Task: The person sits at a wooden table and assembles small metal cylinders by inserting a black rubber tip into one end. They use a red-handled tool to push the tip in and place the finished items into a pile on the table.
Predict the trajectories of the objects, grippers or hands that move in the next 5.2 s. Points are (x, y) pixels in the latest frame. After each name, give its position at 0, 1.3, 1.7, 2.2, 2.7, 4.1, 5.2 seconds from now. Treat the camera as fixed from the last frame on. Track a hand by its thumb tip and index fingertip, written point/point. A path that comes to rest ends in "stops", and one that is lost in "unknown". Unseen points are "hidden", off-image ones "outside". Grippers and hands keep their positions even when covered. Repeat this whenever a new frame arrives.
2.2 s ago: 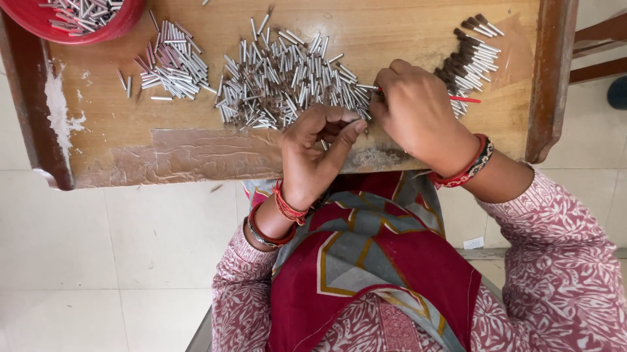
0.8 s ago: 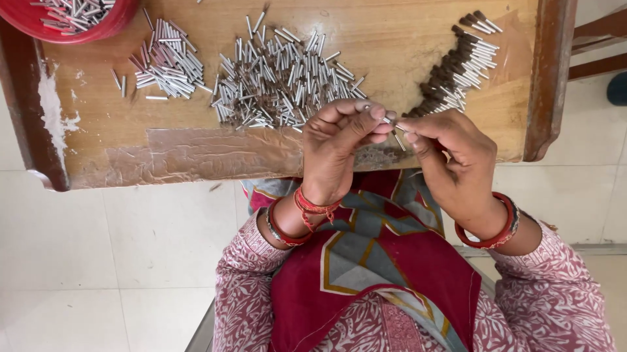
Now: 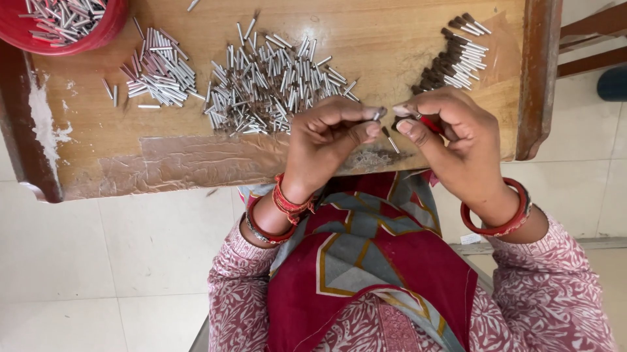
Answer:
thin red-handled tool: (427, 122) (468, 83) (457, 81) (441, 108) (424, 135) (437, 127) (447, 89)
small metal cylinder with dark tip: hidden hidden (348, 98) (408, 114) (398, 108) (394, 134) hidden
left hand: (371, 128)/(375, 112) (380, 144)/(380, 131) (347, 110)/(333, 80) (401, 122)/(404, 113) (392, 122)/(397, 112) (388, 149)/(385, 140) (351, 122)/(345, 116)
right hand: (406, 125)/(406, 109) (380, 96)/(376, 83) (359, 107)/(368, 86) (423, 62)/(389, 42) (431, 87)/(412, 75) (402, 136)/(406, 131) (364, 95)/(372, 92)

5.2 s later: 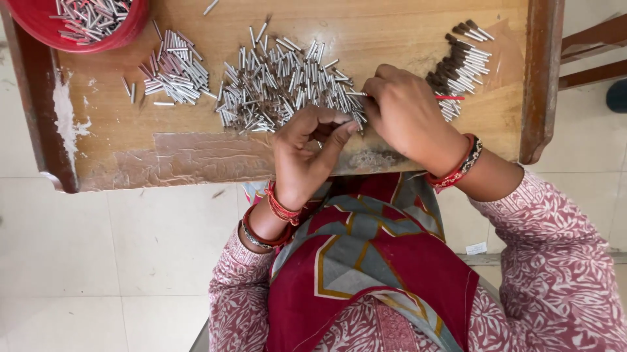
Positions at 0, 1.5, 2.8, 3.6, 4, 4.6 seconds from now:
thin red-handled tool: (444, 98) hidden (428, 129) (460, 105) hidden hidden
small metal cylinder with dark tip: (361, 102) (389, 137) (404, 147) hidden hidden hidden
small metal cylinder with dark tip: hidden hidden hidden (365, 114) (361, 114) (386, 137)
left hand: (351, 127)/(346, 120) (374, 142)/(373, 132) (383, 164)/(397, 153) (358, 120)/(348, 90) (350, 117)/(348, 110) (364, 133)/(363, 122)
right hand: (365, 102)/(373, 99) (404, 144)/(400, 137) (410, 136)/(414, 135) (376, 113)/(388, 104) (389, 114)/(394, 96) (402, 145)/(396, 134)

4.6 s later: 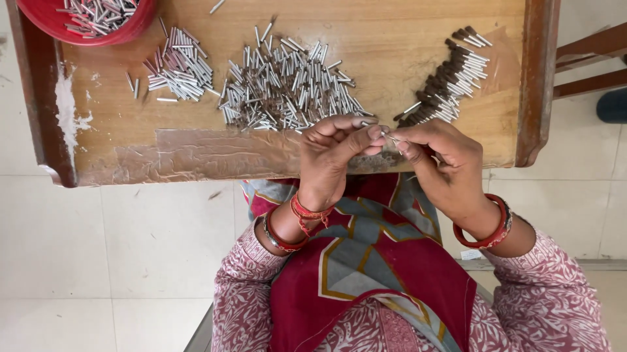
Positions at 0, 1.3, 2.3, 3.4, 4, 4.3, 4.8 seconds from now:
thin red-handled tool: hidden hidden hidden (444, 130) (432, 130) (426, 131) (448, 129)
small metal cylinder with dark tip: (388, 136) (380, 128) (366, 130) (372, 124) (384, 143) (384, 139) (419, 138)
left hand: (366, 132)/(365, 121) (358, 123)/(356, 113) (354, 116)/(347, 117) (367, 137)/(366, 127) (379, 154)/(378, 145) (380, 151)/(382, 138) (383, 210)/(392, 200)
right hand: (403, 143)/(398, 133) (393, 139)/(393, 130) (379, 141)/(381, 133) (414, 132)/(410, 126) (392, 140)/(396, 139) (394, 139)/(400, 137) (417, 137)/(427, 138)

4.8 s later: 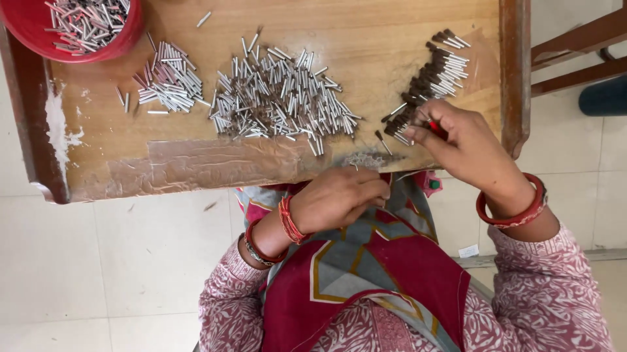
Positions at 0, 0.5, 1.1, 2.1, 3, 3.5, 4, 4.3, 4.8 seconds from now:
thin red-handled tool: (433, 126) (444, 120) hidden hidden (417, 128) (432, 119) (447, 122) hidden hidden
small metal cylinder with dark tip: hidden (365, 118) (378, 129) (374, 143) (384, 142) (408, 138) hidden hidden hidden
left hand: (376, 207)/(384, 197) (355, 143)/(349, 130) (364, 128)/(366, 119) (347, 127)/(343, 119) (379, 150)/(376, 133) (383, 185)/(383, 173) (352, 138)/(347, 120) (355, 133)/(357, 125) (348, 133)/(349, 121)
right hand: (404, 135)/(414, 136) (371, 120)/(379, 113) (405, 90)/(388, 79) (390, 150)/(390, 142) (386, 137)/(393, 133) (411, 133)/(429, 126) (363, 145)/(375, 130) (401, 112)/(388, 97) (386, 147)/(379, 137)

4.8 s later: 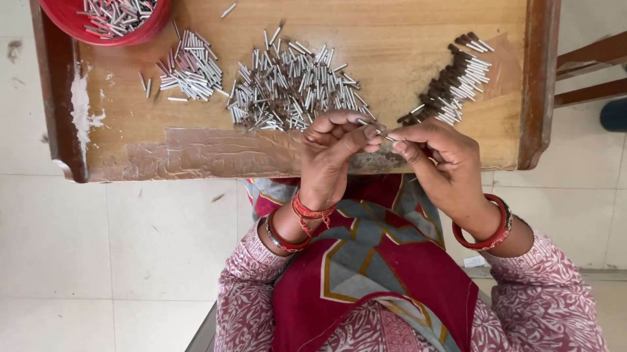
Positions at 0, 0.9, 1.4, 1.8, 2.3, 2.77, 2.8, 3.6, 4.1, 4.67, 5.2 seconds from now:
thin red-handled tool: hidden hidden (427, 141) (440, 141) (427, 142) (471, 111) (463, 104) (463, 103) hidden hidden hidden
small metal cylinder with dark tip: (386, 137) (386, 137) (388, 140) (397, 152) (401, 160) hidden hidden hidden hidden hidden hidden
small metal cylinder with dark tip: hidden hidden hidden hidden hidden hidden hidden (372, 87) (356, 94) (396, 130) (408, 133)
left hand: (364, 130)/(365, 119) (374, 140)/(368, 130) (379, 150)/(383, 141) (385, 161)/(392, 150) (395, 173)/(388, 159) (375, 169)/(374, 158) (372, 164)/(372, 153) (354, 110)/(338, 84) (344, 91)/(341, 89) (385, 123)/(380, 117) (397, 133)/(395, 123)
right hand: (401, 146)/(395, 136) (399, 146)/(403, 140) (400, 147)/(406, 139) (405, 153)/(408, 150) (408, 155)/(410, 152) (390, 107)/(392, 98) (382, 103)/(381, 95) (374, 99)/(387, 89) (514, 101)/(505, 76) (425, 153)/(445, 129) (415, 144)/(424, 131)

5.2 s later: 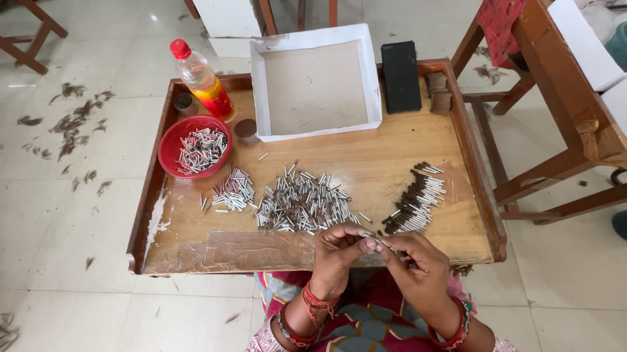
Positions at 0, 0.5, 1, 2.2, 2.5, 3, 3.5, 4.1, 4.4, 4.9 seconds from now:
thin red-handled tool: hidden hidden hidden (443, 249) (432, 247) (415, 244) (425, 241) (420, 255) (428, 249) (446, 239)
small metal cylinder with dark tip: (378, 242) (376, 249) (370, 248) (356, 234) (359, 239) (382, 250) (391, 251) (400, 272) (407, 255) (418, 228)
left hand: (372, 243)/(369, 236) (363, 248)/(363, 242) (354, 243)/(350, 236) (355, 243)/(354, 235) (360, 248)/(357, 241) (374, 267)/(372, 257) (386, 267)/(384, 257) (391, 291)/(386, 279) outside (396, 309)/(401, 295)
right hand: (384, 249)/(387, 239) (399, 228)/(386, 211) (380, 256)/(377, 247) (426, 222)/(417, 203) (434, 222)/(430, 208) (397, 248)/(397, 241) (402, 246)/(403, 240) (405, 260)/(405, 261) (412, 252)/(414, 252) (424, 233)/(432, 233)

